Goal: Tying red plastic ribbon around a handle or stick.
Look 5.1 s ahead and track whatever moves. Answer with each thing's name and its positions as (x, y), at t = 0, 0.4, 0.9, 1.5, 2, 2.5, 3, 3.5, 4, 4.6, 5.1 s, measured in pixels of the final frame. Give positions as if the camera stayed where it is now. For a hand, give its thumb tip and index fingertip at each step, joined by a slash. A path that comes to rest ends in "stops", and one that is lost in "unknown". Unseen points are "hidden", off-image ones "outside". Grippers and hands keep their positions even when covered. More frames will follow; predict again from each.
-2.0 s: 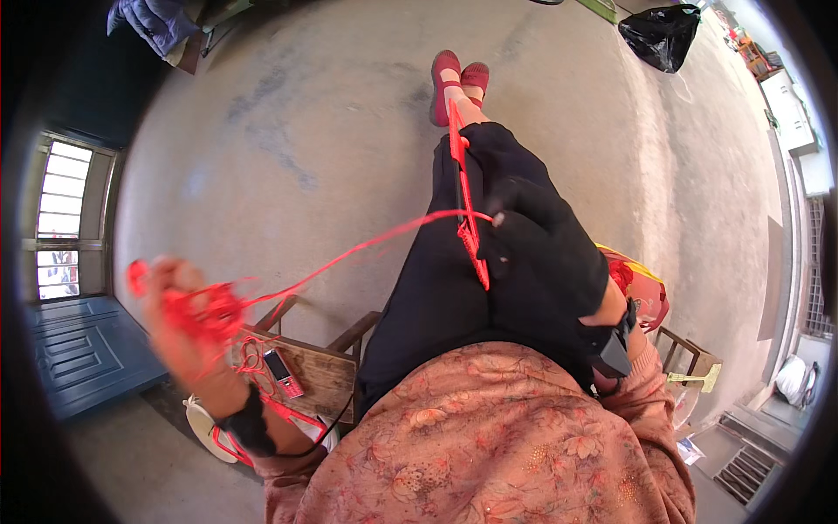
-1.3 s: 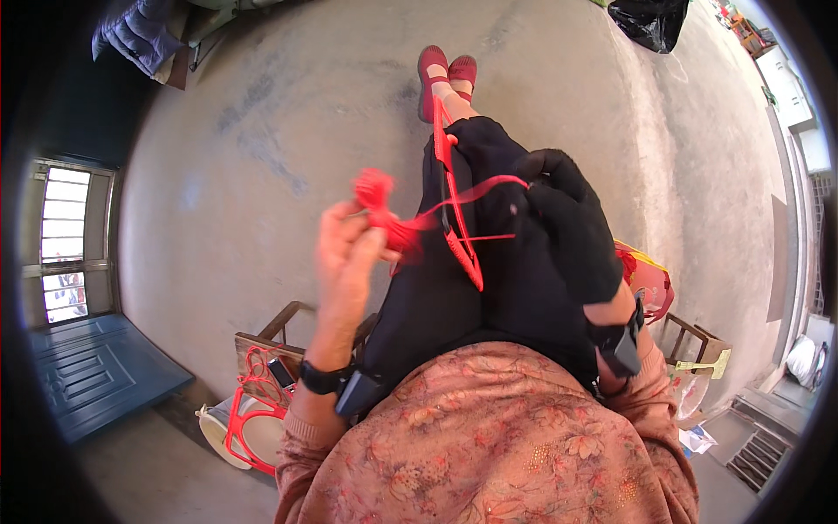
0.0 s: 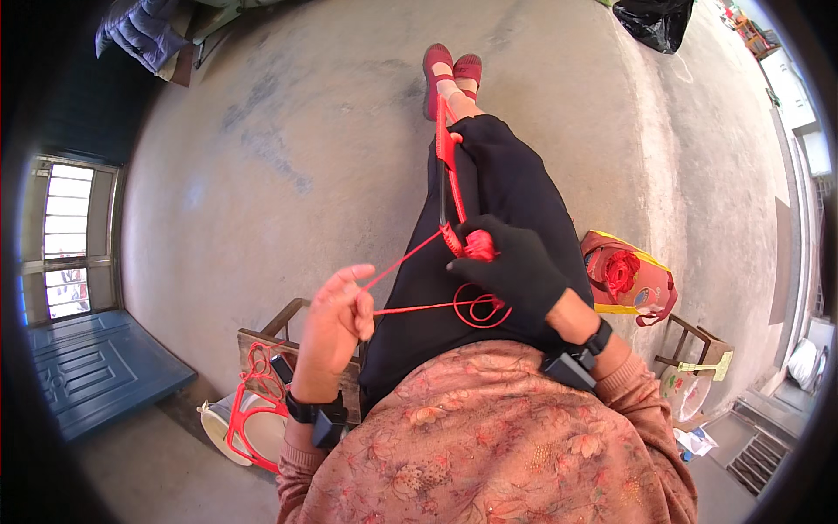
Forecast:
bundle of red plastic ribbon: (481, 246) (512, 253) (490, 248) (208, 355) (432, 242) (367, 211) (505, 210) (643, 281) (459, 275) (444, 286) (514, 278)
ribbon-wrapped clothes hanger: (450, 190) (453, 196) (456, 194) (449, 152) (456, 192) (456, 192) (456, 192) (456, 192) (442, 192) (434, 190) (454, 192)
left hand: (345, 279)/(370, 271) (368, 322)/(392, 334) (457, 237)/(459, 218) (119, 316)/(149, 318) (461, 252)/(445, 215) (379, 227)/(367, 196) (426, 228)/(406, 182) (348, 214)/(400, 210) (390, 307)/(396, 320) (407, 262)/(403, 274) (414, 286)/(428, 294)
right hand: (457, 259)/(467, 229) (494, 243)/(498, 218) (478, 217)/(481, 189) (427, 219)/(413, 195) (521, 272)/(517, 276) (518, 207)/(512, 192) (531, 208)/(528, 197) (592, 266)/(588, 221) (450, 280)/(459, 264) (455, 284)/(443, 266) (513, 261)/(508, 233)

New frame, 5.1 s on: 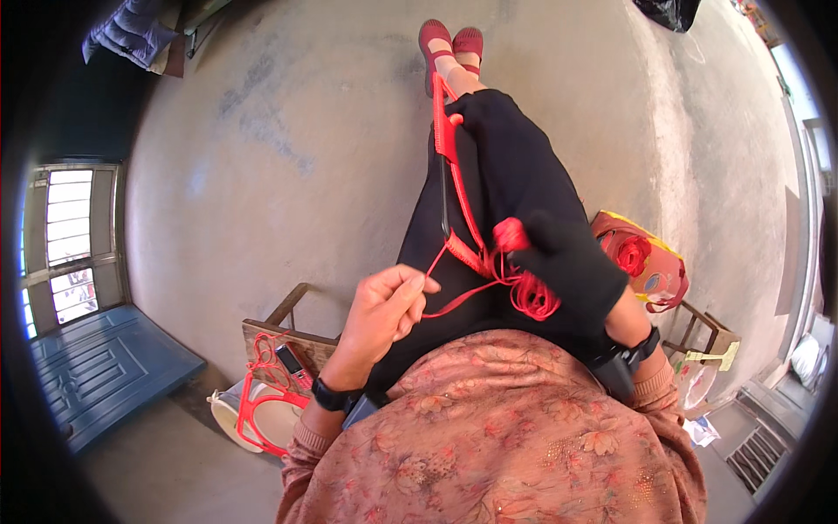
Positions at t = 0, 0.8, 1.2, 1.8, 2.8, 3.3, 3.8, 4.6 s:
bundle of red plastic ribbon: (522, 269) (516, 205) (413, 221) (221, 296) (318, 183) (465, 206) (711, 359) (619, 289)
left hand: (416, 278)/(432, 285) (439, 234)/(447, 211) (422, 217)/(428, 207) (181, 269)/(195, 259) (324, 188)/(319, 166) (448, 223)/(441, 188) (340, 191)/(407, 175) (383, 296)/(454, 329)
right hand: (521, 250)/(515, 220) (532, 214)/(530, 175) (498, 217)/(496, 164) (482, 216)/(461, 235) (581, 181)/(574, 154) (508, 212)/(505, 190) (644, 253)/(630, 228) (614, 274)/(596, 245)

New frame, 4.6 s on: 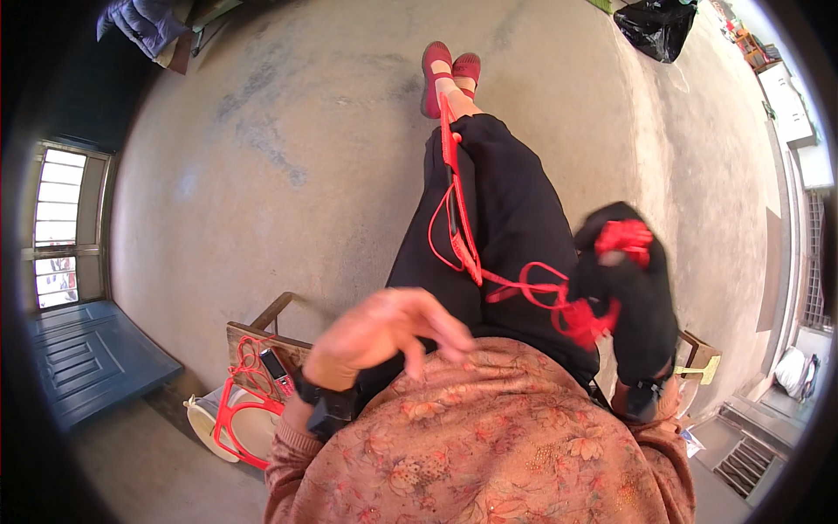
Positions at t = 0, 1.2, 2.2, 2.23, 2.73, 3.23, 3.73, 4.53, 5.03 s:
bundle of red plastic ribbon: (605, 278) (494, 249) (344, 215) (325, 221) (309, 241) (406, 238) (441, 223) (640, 298) (459, 256)
left hand: (387, 287)/(450, 326) (345, 369)/(360, 373) (306, 209)/(327, 178) (273, 215)/(295, 178) (307, 225)/(310, 203) (417, 232)/(403, 211) (435, 237)/(434, 220) (387, 192)/(452, 182) (364, 312)/(380, 316)
right hand: (600, 263)/(584, 241) (482, 267)/(489, 239) (502, 183)/(518, 147) (487, 183)/(504, 144) (531, 228)/(509, 259) (564, 230)/(542, 250) (478, 228)/(474, 212) (616, 257)/(595, 209) (453, 271)/(456, 245)

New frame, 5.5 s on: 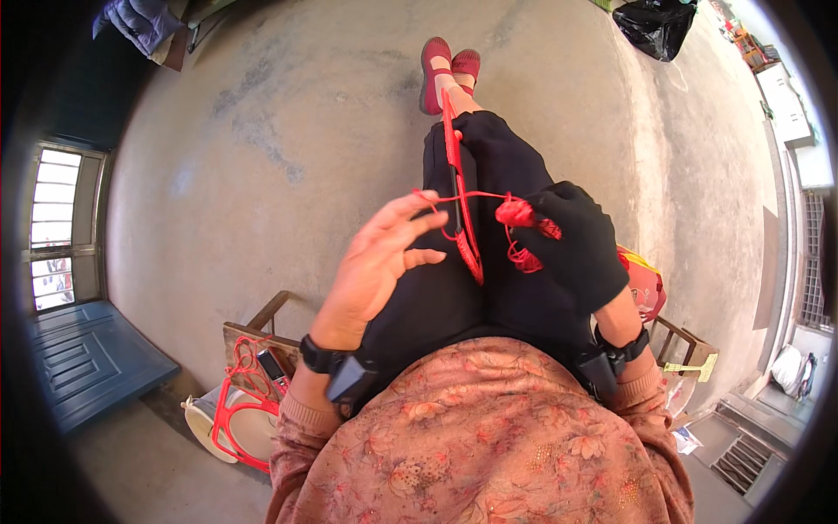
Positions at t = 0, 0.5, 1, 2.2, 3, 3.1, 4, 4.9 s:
bundle of red plastic ribbon: (524, 228) (467, 242) (280, 251) (425, 233) (626, 264) (533, 263) (610, 224) (326, 251)
ribbon-wrapped clothes hanger: (460, 186) (460, 186) (456, 148) (466, 180) stops
left hand: (395, 220)/(421, 198) (446, 232)/(451, 218) (206, 224)/(239, 181) (418, 239)/(419, 223) (358, 191)/(411, 182) (359, 212)/(405, 209) (375, 275)/(402, 275) (283, 215)/(312, 205)
right hand: (520, 229)/(528, 205) (480, 233)/(477, 194) (449, 205)/(449, 166) (478, 228)/(470, 209) (631, 254)/(600, 229) (516, 245)/(509, 220) (625, 167)/(608, 159) (495, 202)/(509, 142)

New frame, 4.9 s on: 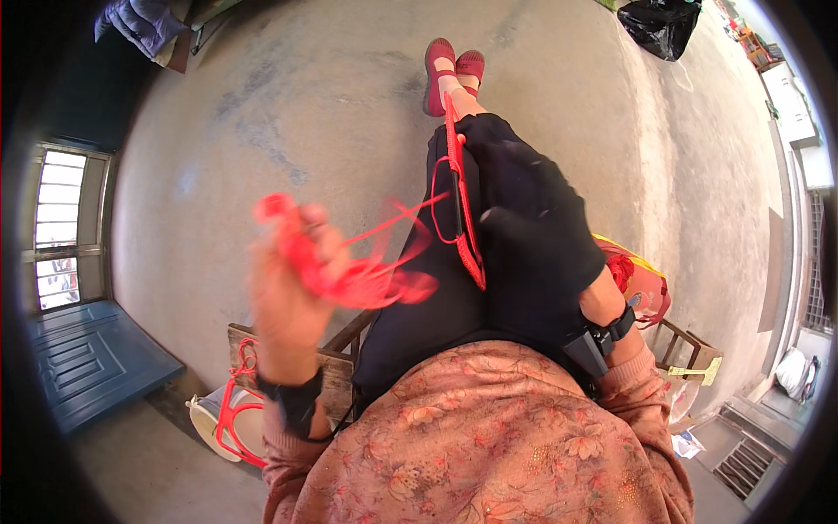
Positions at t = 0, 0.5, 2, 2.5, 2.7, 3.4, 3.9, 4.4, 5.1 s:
bundle of red plastic ribbon: (325, 262) (309, 263) (665, 306) (472, 264) (476, 264) (465, 247) (251, 311) (444, 241) (446, 242)
ribbon-wrapped clothes hanger: (461, 193) (461, 193) (461, 193) (464, 189) (464, 189) (461, 187) (464, 157) (464, 185) (464, 185)
left hand: (281, 226)/(309, 216) (309, 226)/(310, 207) (379, 186)/(448, 175) (330, 324)/(350, 320) (358, 360)/(368, 373) (455, 244)/(457, 230) (163, 254)/(193, 236) (474, 261)/(455, 230) (431, 253)/(437, 231)
right hand: (494, 209)/(509, 147) (517, 218)/(495, 224) (699, 294)/(650, 241) (457, 282)/(463, 250) (460, 282)/(466, 254) (480, 249)/(473, 205) (451, 224)/(447, 173) (560, 241)/(544, 245) (482, 246)/(471, 230)

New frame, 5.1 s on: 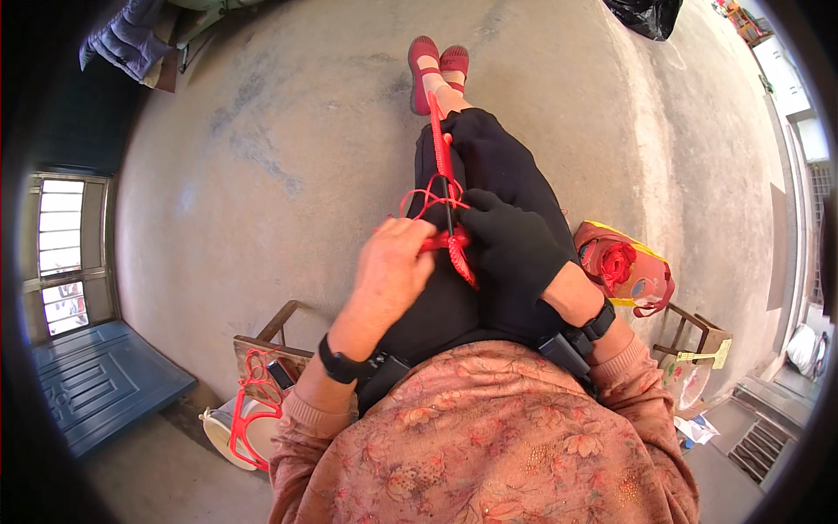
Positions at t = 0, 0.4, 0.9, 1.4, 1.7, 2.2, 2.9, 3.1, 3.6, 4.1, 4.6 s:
bundle of red plastic ribbon: (439, 241) (586, 213) (487, 255) (464, 268) (460, 273) (472, 290) (625, 224) (530, 227) (406, 247) (125, 354) (431, 255)
ribbon-wrapped clothes hanger: (446, 186) (446, 186) (455, 187) (448, 187) (452, 185) (455, 195) (453, 202) stops
left hand: (425, 252)/(429, 230) (427, 225)/(473, 199) (357, 270)/(387, 266) (420, 231)/(433, 236) (434, 241)/(447, 246) (429, 275)/(441, 286) (385, 296)/(412, 276) (430, 265)/(441, 237) (405, 246)/(402, 226) (75, 338)/(82, 328) (465, 280)/(439, 243)
right hand: (476, 243)/(464, 227) (650, 220)/(614, 167) (467, 273)/(471, 246) (453, 284)/(457, 262) (455, 286)/(451, 254) (465, 303)/(466, 275) (640, 184)/(623, 170) (543, 242)/(543, 219) (494, 241)/(498, 199) (454, 224)/(442, 234) (527, 288)/(519, 303)

